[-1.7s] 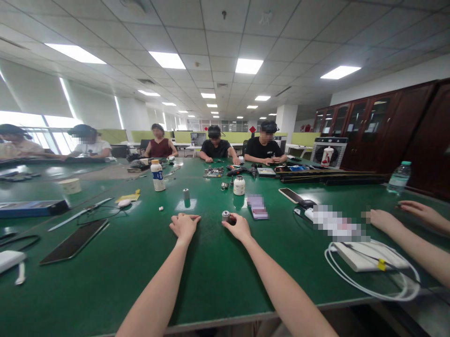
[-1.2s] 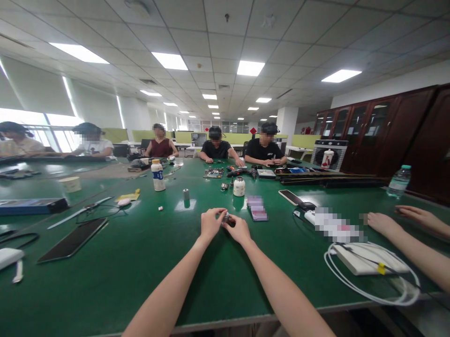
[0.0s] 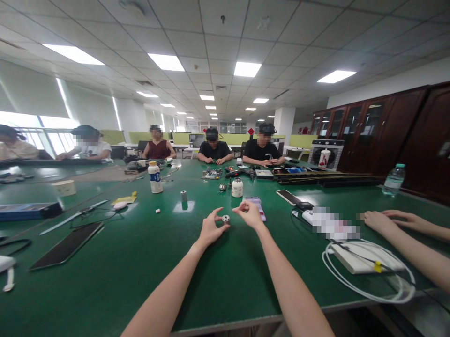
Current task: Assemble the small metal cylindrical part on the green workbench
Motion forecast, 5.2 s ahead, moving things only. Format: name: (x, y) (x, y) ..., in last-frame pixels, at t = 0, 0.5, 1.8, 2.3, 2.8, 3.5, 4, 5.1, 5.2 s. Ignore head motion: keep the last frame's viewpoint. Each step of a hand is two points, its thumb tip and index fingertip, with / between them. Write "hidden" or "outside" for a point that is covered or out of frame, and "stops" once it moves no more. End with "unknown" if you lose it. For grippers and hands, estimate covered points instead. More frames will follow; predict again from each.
left hand: (228, 226)/(223, 208) (226, 224)/(223, 213) (225, 225)/(223, 213) (225, 215)/(225, 215) (198, 219)/(196, 220) (224, 214)/(225, 214) (225, 218)/(226, 212) (226, 226)/(223, 216) (226, 226)/(223, 216)
right hand: (232, 213)/(238, 212) (247, 235)/(252, 226) (227, 217)/(221, 214) (220, 226)/(223, 218) (221, 226)/(224, 219) (221, 226)/(224, 219) (223, 225)/(224, 216) (244, 233)/(245, 227) (245, 234)/(246, 227)

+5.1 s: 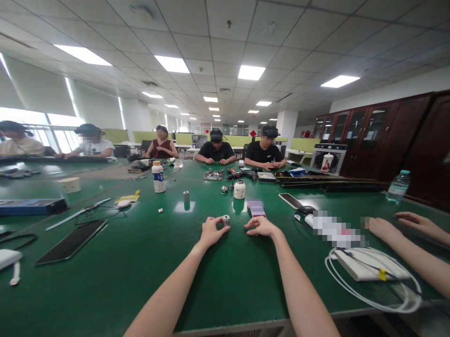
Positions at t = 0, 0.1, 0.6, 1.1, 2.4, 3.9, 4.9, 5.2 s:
left hand: (228, 228)/(226, 218) (228, 228)/(226, 218) (228, 228)/(226, 219) (228, 228)/(226, 216) (223, 212)/(224, 212) (227, 225)/(225, 216) stops
right hand: (246, 236)/(248, 229) (247, 236)/(248, 229) (237, 215)/(239, 218) (230, 219)/(228, 218) (224, 227)/(226, 219) (242, 223)/(242, 223) (228, 215)/(224, 215) (227, 215)/(223, 216)

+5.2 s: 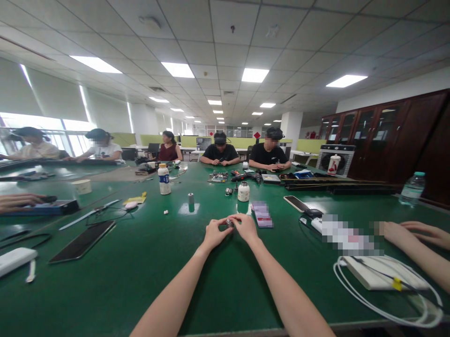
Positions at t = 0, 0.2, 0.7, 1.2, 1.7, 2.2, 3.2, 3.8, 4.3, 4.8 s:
left hand: (231, 229)/(230, 219) (231, 229)/(231, 219) (232, 220)/(231, 218) (206, 222)/(204, 224) (230, 218)/(231, 217) (229, 219)/(231, 218) (233, 228)/(231, 223) (234, 229)/(230, 221) (232, 229)/(231, 222) (231, 221)/(231, 217)
right hand: (231, 218)/(228, 218) (231, 217)/(227, 217) (229, 230)/(231, 219) (226, 229)/(230, 224) (227, 229)/(229, 224) (232, 230)/(229, 222) (248, 232)/(255, 228) (243, 226)/(248, 225) (234, 220)/(231, 222) (231, 231)/(230, 218)

